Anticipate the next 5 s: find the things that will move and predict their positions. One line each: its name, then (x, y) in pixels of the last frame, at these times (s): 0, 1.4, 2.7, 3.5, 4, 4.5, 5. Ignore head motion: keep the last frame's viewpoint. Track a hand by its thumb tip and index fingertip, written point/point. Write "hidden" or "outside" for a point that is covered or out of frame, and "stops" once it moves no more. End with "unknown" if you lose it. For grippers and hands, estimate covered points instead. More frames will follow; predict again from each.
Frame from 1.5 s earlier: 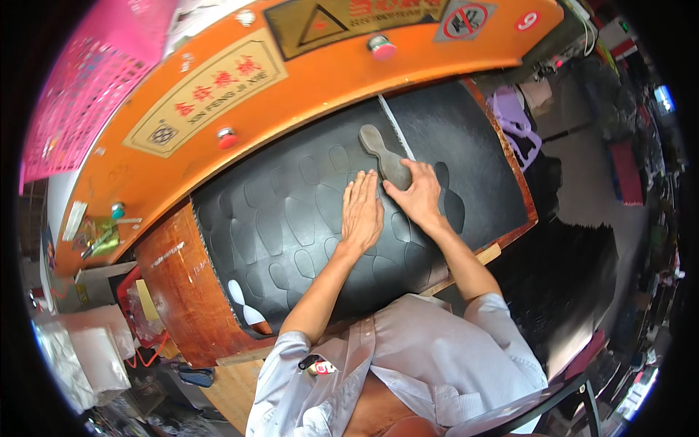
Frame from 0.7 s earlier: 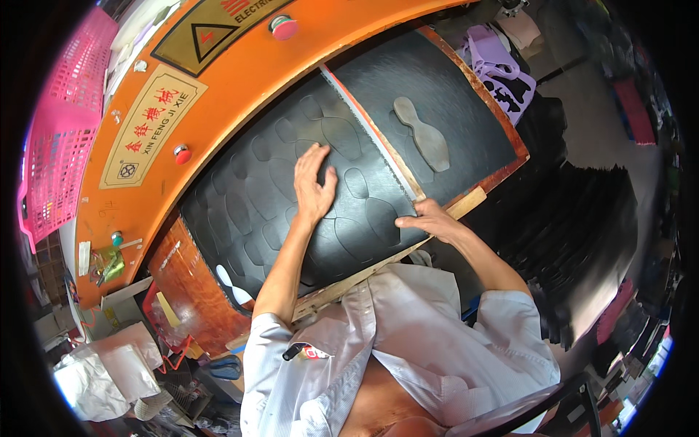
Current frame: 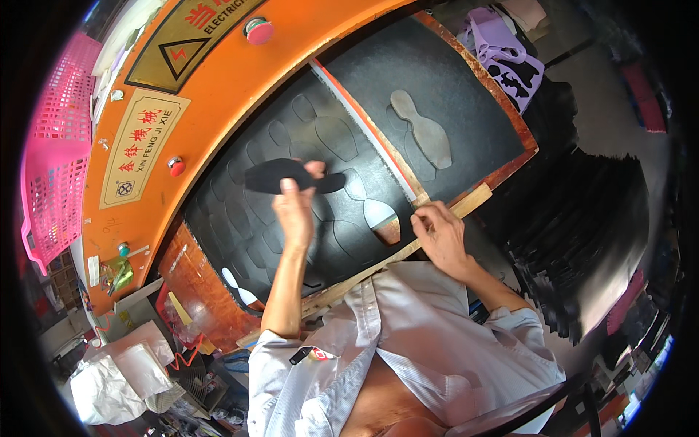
large black sheet with sole cut-outs: (300, 202) (291, 204) (284, 206) (272, 207) (279, 204) (282, 211) (286, 196)
stack of black cut insoles: hidden (319, 247) (231, 264) (209, 266) (264, 281) (169, 282) (258, 308)
left hand: (284, 178)/(301, 161) (321, 254)/(337, 231) (235, 269)/(235, 249) (211, 273)/(207, 247) (269, 298)/(273, 275) (161, 283)/(160, 264) (258, 301)/(264, 300)
right hand: (413, 219)/(421, 216) (348, 246)/(347, 247) (309, 288)/(311, 285) (300, 291)/(306, 287) (289, 295)/(289, 294) (308, 289)/(308, 281) (424, 198)/(432, 193)

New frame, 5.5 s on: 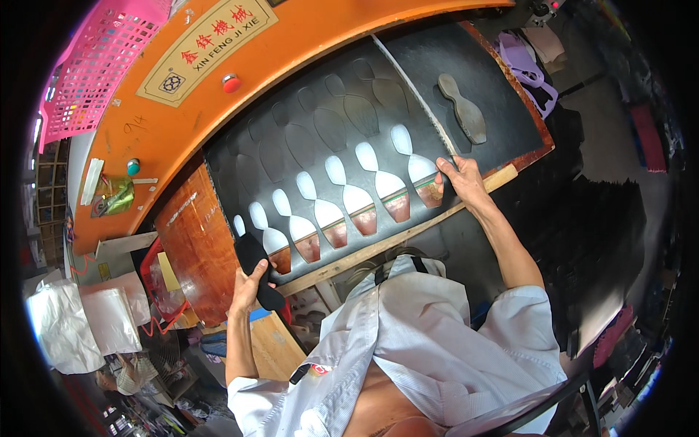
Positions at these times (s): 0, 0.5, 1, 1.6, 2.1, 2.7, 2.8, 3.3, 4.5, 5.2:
large black sheet with sole cut-outs: (328, 164) (336, 181) (346, 176) (342, 165) (340, 151) (335, 166) (335, 166) (335, 166) (342, 152) (335, 157)
stack of black cut insoles: (258, 271) (281, 309) (287, 179) (416, 178) (401, 151) (336, 115) (345, 131) (333, 146) (296, 129) (360, 199)
left hand: (267, 262)/(270, 265) (293, 308)/(290, 308) (315, 171)/(307, 152) (410, 181)/(439, 158) (405, 153)/(417, 134) (333, 107)/(332, 92) (340, 123)/(340, 110) (341, 141)/(347, 131) (318, 133)/(312, 108) (358, 205)/(374, 179)
right hand: (438, 161)/(438, 173) (454, 193)/(456, 207) (443, 201)/(462, 213) (438, 191)/(430, 187) (446, 177)/(434, 187) (404, 120)/(402, 106) (381, 126)/(380, 117) (353, 136)/(354, 127) (379, 218)/(378, 220) (400, 224)/(396, 221)

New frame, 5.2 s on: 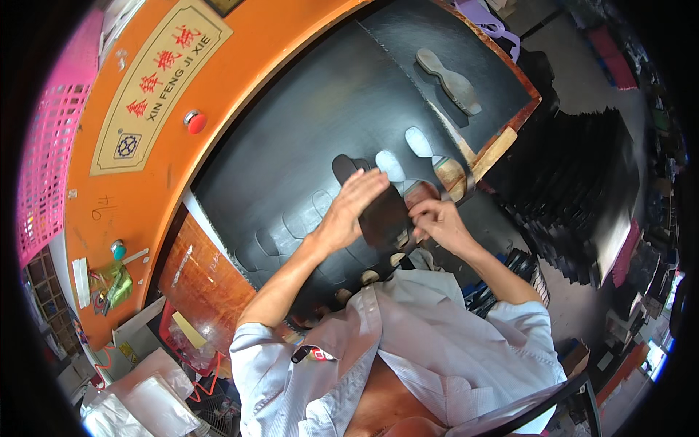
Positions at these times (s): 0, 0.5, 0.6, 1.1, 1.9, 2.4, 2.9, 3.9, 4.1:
stack of black cut insoles: (374, 204) (349, 226) (350, 225) (278, 189) (267, 226) (314, 241) (281, 258) (264, 274) (274, 271)
left hand: (372, 211)/(383, 180) (341, 237)/(362, 212) (343, 246)/(366, 216) (306, 199)/(296, 173) (284, 230)/(269, 209) (311, 252)/(317, 229) (275, 265)/(277, 245) (267, 286)/(265, 272) (271, 294)/(276, 275)
right hand: (418, 216)/(413, 214) (377, 245)/(371, 241) (379, 241)/(369, 237) (380, 241)/(380, 238) (344, 263)/(342, 259) (354, 260)/(353, 259) (321, 279)/(320, 278) (300, 298)/(301, 297) (308, 295)/(305, 295)

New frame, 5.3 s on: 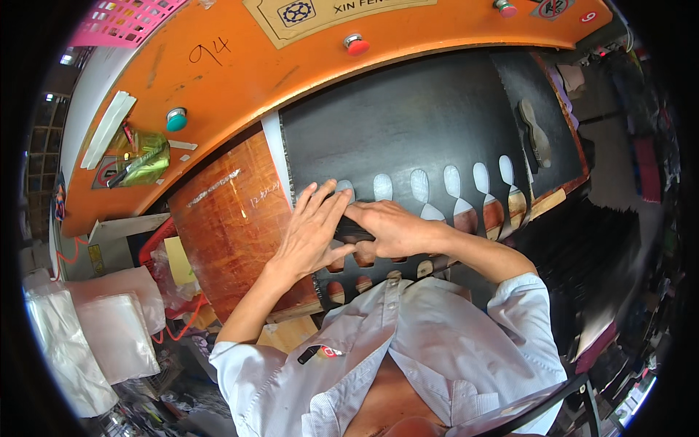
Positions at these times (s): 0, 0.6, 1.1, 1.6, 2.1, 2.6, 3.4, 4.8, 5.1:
large black sheet with sole cut-outs: (404, 153) (404, 153) (404, 153) (404, 153) (404, 153) (404, 153) (409, 165) (389, 159) (393, 161)
stack of black cut insoles: (347, 226) (369, 222) (366, 224) (355, 231) (334, 223) (283, 254) stops
left hand: (347, 246)/(343, 198) (358, 239)/(353, 205) (351, 241)/(348, 209) (341, 247)/(334, 217) (323, 247)/(284, 219) (286, 271)/(289, 262) (322, 278)/(304, 273) (291, 239)/(288, 256) (295, 235)/(295, 247)
right hand: (365, 248)/(349, 213) (369, 238)/(375, 201) (366, 243)/(370, 204) (356, 246)/(345, 219) (338, 235)/(337, 213) (282, 257)/(290, 243) (511, 190)/(520, 181) (525, 153)/(534, 131) (527, 146)/(533, 129)

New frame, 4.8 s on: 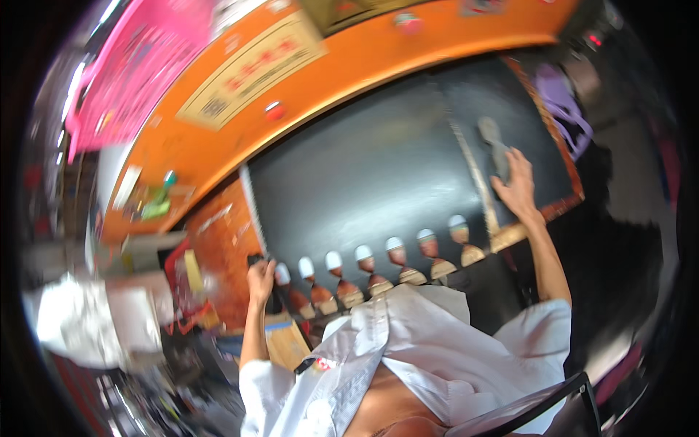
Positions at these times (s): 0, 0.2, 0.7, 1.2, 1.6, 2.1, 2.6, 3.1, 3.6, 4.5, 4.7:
sole-shaped metal cutting die: (497, 150) (497, 146) (280, 208) (234, 229) (208, 223) (192, 208) (192, 208) (192, 208) (192, 208) (262, 196) (271, 187)
large black sheet with sole cut-outs: (366, 191) (363, 194) (356, 198) (341, 202) (336, 194) (358, 201) (334, 162) (336, 156) (335, 175) (338, 188) (345, 183)
reddish wooden sliding press table: (358, 194) (358, 194) (358, 194) (358, 194) (358, 194) (353, 207) (331, 171) (326, 164) (322, 184) (313, 192) (313, 192)
left hand: (272, 262)/(270, 276) (273, 259)/(275, 269) (284, 270)/(284, 282) (288, 269)/(284, 281) (283, 262)/(281, 271) (287, 271)/(292, 272) (269, 203)/(276, 212) (264, 198)/(272, 207) (282, 233)/(278, 230) (291, 256)/(280, 246) (304, 272)/(295, 264)
right hand: (497, 177)/(508, 151) (500, 168)/(508, 148) (323, 227)/(323, 199) (295, 243)/(292, 219) (276, 237)/(273, 216) (316, 189)/(323, 177) (455, 30)/(457, 36) (363, 155)/(368, 145) (349, 188)/(352, 176) (303, 230)/(301, 203) (296, 217)/(295, 191)

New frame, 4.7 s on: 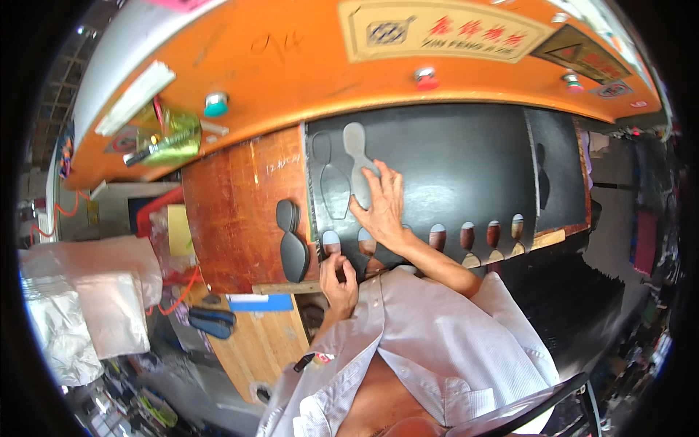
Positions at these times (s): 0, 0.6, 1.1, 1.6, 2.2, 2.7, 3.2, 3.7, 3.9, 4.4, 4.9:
sole-shaped metal cutting die: (359, 165) (350, 120) (350, 120) (350, 120) (365, 169) (389, 177) (382, 119) hidden hidden hidden (377, 122)
large black sheet with sole cut-outs: (424, 180) (415, 152) (420, 140) (416, 152) (419, 187) (417, 181) (419, 148) (408, 124) (425, 122) (413, 116) (415, 151)
reddish wooden sliding press table: (407, 184) (407, 156) (410, 143) (402, 157) (404, 187) (404, 187) (410, 152) (453, 132) (453, 132) (415, 124) (404, 156)
left hand: (345, 260)/(337, 250) (328, 177)/(317, 172) (317, 158)/(310, 157) (328, 182)/(317, 173) (342, 205)/(338, 181) (338, 242)/(337, 231) (341, 205)/(329, 196) (308, 144)/(295, 143) (294, 141)/(285, 142) (318, 138)/(302, 133) (340, 187)/(331, 173)
right hand: (355, 199)/(366, 170) (556, 87)/(552, 93) (430, 167)/(435, 157) (422, 195)/(423, 191) (365, 201)/(374, 174) (384, 207)/(397, 181) (388, 140)/(406, 120) (540, 101)/(539, 106) (517, 128)/(519, 130) (502, 133)/(509, 128) (429, 152)/(451, 129)

